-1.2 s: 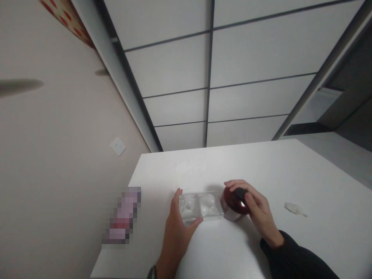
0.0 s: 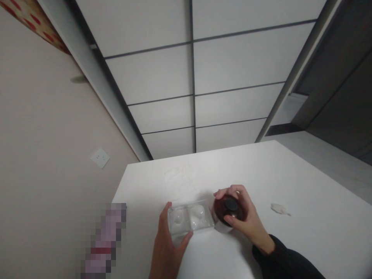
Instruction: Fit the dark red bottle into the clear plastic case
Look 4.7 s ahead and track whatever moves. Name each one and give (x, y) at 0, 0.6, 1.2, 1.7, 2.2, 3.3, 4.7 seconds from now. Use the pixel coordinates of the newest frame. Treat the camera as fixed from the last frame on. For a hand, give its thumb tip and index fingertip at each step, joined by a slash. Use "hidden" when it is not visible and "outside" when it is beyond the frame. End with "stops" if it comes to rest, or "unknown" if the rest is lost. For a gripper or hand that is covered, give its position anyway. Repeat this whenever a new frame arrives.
black bottle cap: (231, 204) (233, 206) (246, 196) (227, 172) (216, 182) stops
white pump top with tube: (178, 218) (178, 218) (178, 218) (178, 218) (178, 218) (176, 220) (168, 216)
left hand: (182, 228)/(168, 205) (183, 229)/(168, 206) (184, 230)/(169, 206) (183, 230)/(170, 206) (180, 234)/(171, 204) (182, 232)/(175, 213) (170, 219)/(167, 209)
right hand: (223, 215)/(222, 194) (227, 211)/(224, 198) (246, 198)/(229, 187) (222, 172)/(220, 167) (215, 187)/(213, 181) stops

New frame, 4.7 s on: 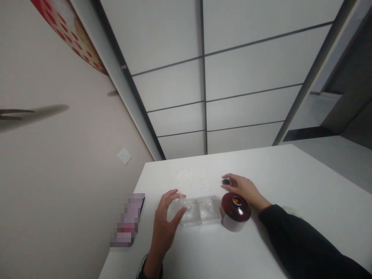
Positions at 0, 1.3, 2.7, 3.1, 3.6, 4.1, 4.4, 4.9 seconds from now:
white pump top with tube: (181, 203) (181, 200) (180, 173) (182, 178) stops
left hand: (182, 206)/(180, 197) (181, 203)/(180, 194) (183, 173)/(180, 166) (184, 177)/(184, 169) (183, 178)/(184, 170) (183, 178)/(184, 169) (187, 189)/(186, 172) (187, 189)/(185, 172)

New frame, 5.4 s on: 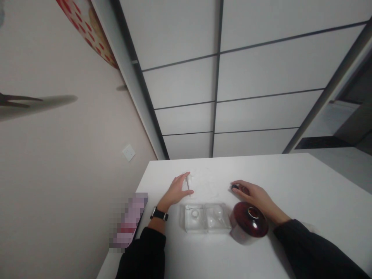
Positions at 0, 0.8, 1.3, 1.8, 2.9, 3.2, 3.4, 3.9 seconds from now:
left hand: (191, 192)/(190, 173) (192, 189)/(190, 172) (179, 170)/(174, 181) (175, 167)/(174, 179) (216, 218)/(222, 209) (218, 222)/(217, 204) (219, 235)/(229, 192) (215, 235)/(224, 187)

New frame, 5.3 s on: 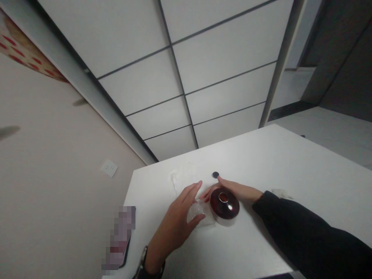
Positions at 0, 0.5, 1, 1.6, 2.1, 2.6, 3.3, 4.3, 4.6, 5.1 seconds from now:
white pump top with tube: (196, 207) (187, 200) (182, 189) (185, 173) (185, 177) stops
left hand: (200, 215)/(201, 183) (192, 204)/(190, 192) (183, 192)/(183, 175) (186, 171)/(186, 160) (182, 173)/(183, 163) (201, 237)/(196, 196) (196, 222)/(194, 193) (182, 221)/(172, 194) (187, 229)/(175, 201) (192, 235)/(178, 203)
right hand: (214, 175)/(206, 203) (216, 176)/(207, 203) (217, 175)/(206, 203) (218, 172)/(204, 196) (219, 171)/(202, 192) (228, 170)/(203, 182) (224, 176)/(201, 186) (223, 174)/(200, 187) (224, 188)/(205, 188) unknown

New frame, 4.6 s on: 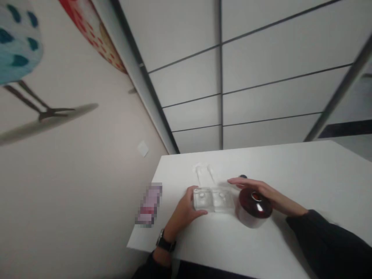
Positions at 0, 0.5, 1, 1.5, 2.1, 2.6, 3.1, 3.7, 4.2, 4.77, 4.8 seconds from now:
dark red bottle: (253, 208) (253, 208) (266, 235) (238, 235) (236, 238) (237, 238) (237, 239) stops
clear square plastic bottle: (202, 199) (206, 203) (197, 204) (196, 220) (205, 222) (204, 224) stops
left hand: (206, 215)/(198, 189) (211, 221)/(200, 191) (201, 222)/(195, 195) (195, 236)/(189, 202) (202, 243)/(204, 201) (203, 247)/(208, 196) (204, 249)/(212, 196) (200, 247)/(214, 197) (197, 245)/(214, 198) stops

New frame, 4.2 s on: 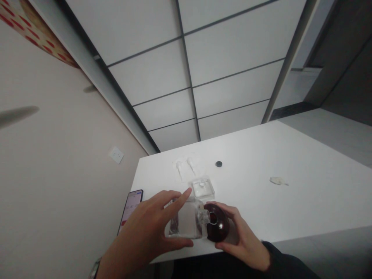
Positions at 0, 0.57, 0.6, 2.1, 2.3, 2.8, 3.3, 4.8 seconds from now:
left hand: (182, 241)/(192, 191) (180, 241)/(192, 191) (180, 241)/(192, 191) (179, 239)/(192, 191) (178, 238)/(192, 191) (179, 239)/(191, 193) (180, 239)/(189, 199) (182, 236)/(192, 199)

